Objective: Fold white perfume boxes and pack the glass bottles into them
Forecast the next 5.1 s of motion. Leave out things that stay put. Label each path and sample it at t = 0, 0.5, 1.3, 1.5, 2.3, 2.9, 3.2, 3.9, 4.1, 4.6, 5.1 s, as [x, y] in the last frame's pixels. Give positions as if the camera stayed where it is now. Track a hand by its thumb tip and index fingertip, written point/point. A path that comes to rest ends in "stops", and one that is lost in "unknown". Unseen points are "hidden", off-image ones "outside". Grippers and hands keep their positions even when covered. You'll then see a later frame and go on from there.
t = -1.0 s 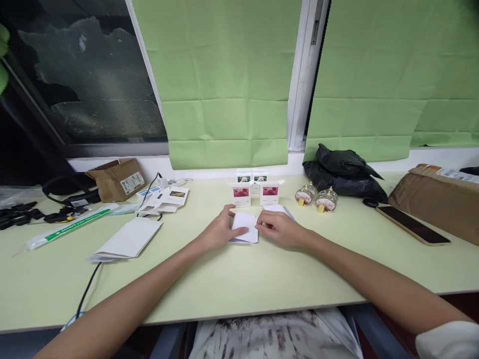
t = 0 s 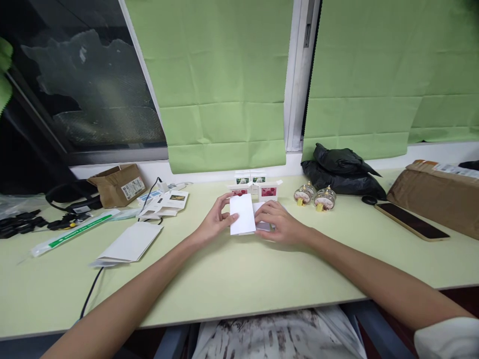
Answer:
white folded cardboard insert: [245, 215] [245, 214] [249, 202] [251, 204] [252, 216] [248, 216] [252, 222] [240, 209] [239, 209] [245, 211] [249, 214]
left hand: [239, 214]/[236, 195] [232, 207]/[235, 188] [249, 222]/[254, 221] [250, 224]/[256, 223] [254, 227]/[260, 237] [260, 234]/[255, 223] [261, 243]/[260, 231] [251, 222]/[249, 218] [250, 220]/[248, 218] [243, 219]/[249, 212] [251, 226]/[250, 219]
right hand: [257, 233]/[256, 227] [257, 228]/[257, 214] [263, 208]/[259, 204] [273, 198]/[261, 211] [260, 211]/[255, 214] [257, 218]/[256, 223] [260, 212]/[269, 227] [255, 227]/[264, 239] [256, 224]/[265, 235] [260, 215]/[263, 217] [258, 222]/[266, 220]

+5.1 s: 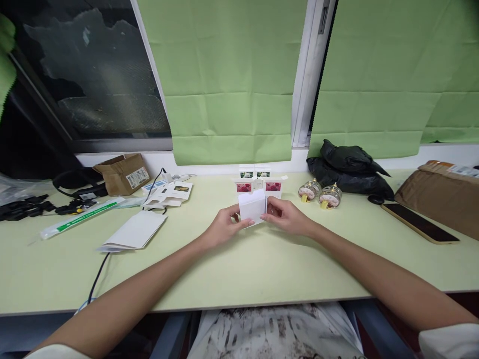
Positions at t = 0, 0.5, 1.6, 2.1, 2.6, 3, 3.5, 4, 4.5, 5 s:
white folded cardboard insert: [253, 207] [253, 213] [264, 193] [281, 179] [265, 198] [263, 203] [265, 199] [265, 199] [258, 209] [255, 214]
white perfume box with red picture: [244, 188] [244, 188] [245, 193] [244, 201] [248, 206] [250, 211] [251, 210] [251, 208] [251, 218] hidden
left hand: [254, 220]/[254, 213] [252, 221]/[253, 211] [243, 205]/[243, 202] [239, 204]/[231, 202] [236, 206]/[239, 195] [238, 209]/[242, 198] [239, 208]/[242, 197] [239, 207]/[242, 196] [239, 213]/[248, 202] [242, 214]/[245, 202]
right hand: [262, 216]/[270, 215] [262, 218]/[264, 212] [274, 195]/[275, 188] [289, 185]/[293, 179] [276, 202]/[276, 191] [275, 207]/[274, 198] [277, 202]/[274, 193] [276, 201]/[272, 193] [269, 213]/[264, 201] [267, 221]/[261, 211]

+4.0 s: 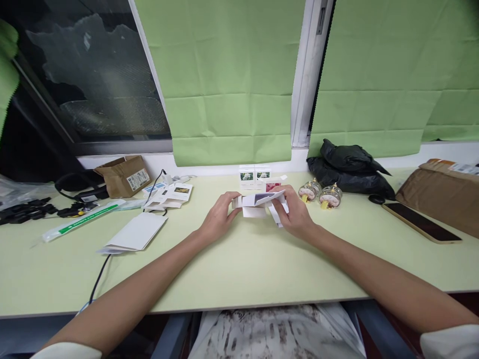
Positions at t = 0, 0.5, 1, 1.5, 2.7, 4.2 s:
white folded cardboard insert: [265, 199] [258, 210] [254, 215] stops
white perfume box with red picture: [251, 209] [250, 219] hidden hidden [252, 222] [252, 223]
left hand: [239, 208]/[242, 197] [239, 214]/[248, 203] stops
right hand: [276, 202]/[271, 194] [269, 214]/[263, 202] [267, 222]/[260, 212] [268, 220]/[263, 209] [269, 214]/[263, 212] [261, 219]/[258, 220]

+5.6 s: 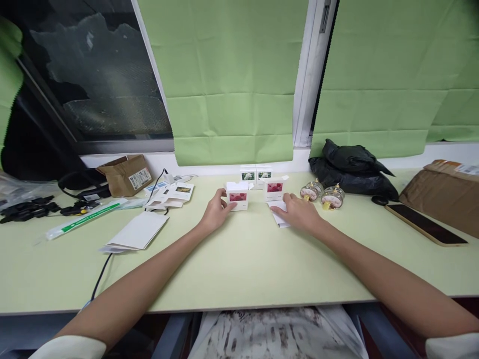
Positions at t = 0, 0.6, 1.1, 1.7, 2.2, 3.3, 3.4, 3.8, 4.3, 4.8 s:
white folded cardboard insert: [278, 212] [278, 212] [280, 216] [278, 233] [278, 233] [277, 236] [276, 238] [277, 224] [282, 185] [258, 210]
white perfume box with red picture: [275, 190] [275, 190] [275, 190] [275, 190] [265, 202] [245, 202] [245, 202] [246, 201] [250, 209] [251, 212]
left hand: [235, 202]/[229, 194] [235, 207]/[227, 190] [244, 214]/[236, 219] [253, 221]/[256, 218] [250, 216]/[250, 203] [245, 207]/[241, 200] [245, 207]/[241, 199] [242, 208]/[241, 198] [238, 211]/[244, 200] [236, 213]/[246, 200]
right hand: [274, 205]/[284, 203] [277, 209]/[285, 200] [273, 216]/[281, 198] [275, 195]/[285, 180] [272, 201]/[271, 195] [269, 235]/[275, 220] [268, 237]/[273, 217] [269, 220]/[267, 203] [288, 189]/[298, 169] [273, 213]/[268, 206]

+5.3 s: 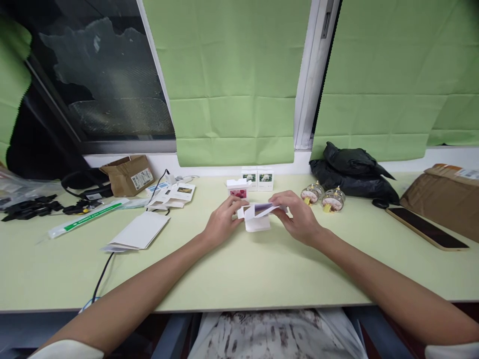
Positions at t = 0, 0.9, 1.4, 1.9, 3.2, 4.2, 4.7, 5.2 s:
white folded cardboard insert: [261, 210] [259, 205] [260, 206] [257, 203] [258, 204] [257, 210] [252, 198] [272, 184]
white perfume box with red picture: [254, 218] [254, 215] [255, 216] [253, 211] [255, 216] [257, 219] [252, 204] [271, 197]
left hand: [242, 215]/[249, 205] [240, 214]/[248, 203] [243, 214]/[249, 205] [240, 212]/[246, 202] [244, 213]/[248, 201] [242, 214]/[246, 204] [245, 211]/[244, 198] [237, 200]/[230, 196]
right hand: [275, 210]/[272, 206] [277, 203]/[267, 196] [273, 209]/[265, 196] [278, 205]/[264, 193] [273, 207]/[262, 187] [266, 217]/[264, 214] [261, 225]/[274, 187] [275, 196]/[276, 192]

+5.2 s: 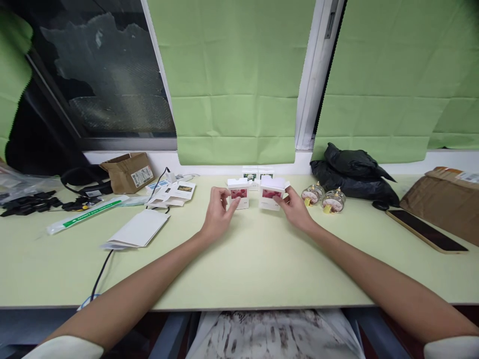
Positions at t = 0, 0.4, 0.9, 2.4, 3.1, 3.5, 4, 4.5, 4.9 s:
round glass perfume bottle: [311, 195] [311, 195] [311, 195] [311, 195] [308, 195] [305, 186] [270, 220] [259, 229] [259, 228]
left hand: [237, 200]/[230, 196] [235, 204]/[226, 198] [235, 204]/[229, 195] [227, 209]/[224, 203] [232, 212]/[226, 211] [233, 213]/[227, 213] [255, 228]/[254, 219] [265, 235]/[261, 228] [263, 233]/[259, 229]
right hand: [275, 196]/[276, 193] [282, 193]/[283, 193] [279, 201]/[278, 197] [307, 184]/[309, 178] [310, 186]/[313, 187] [308, 176]/[310, 180] [274, 208]/[275, 211] [261, 220]/[261, 220] [260, 222]/[260, 219]

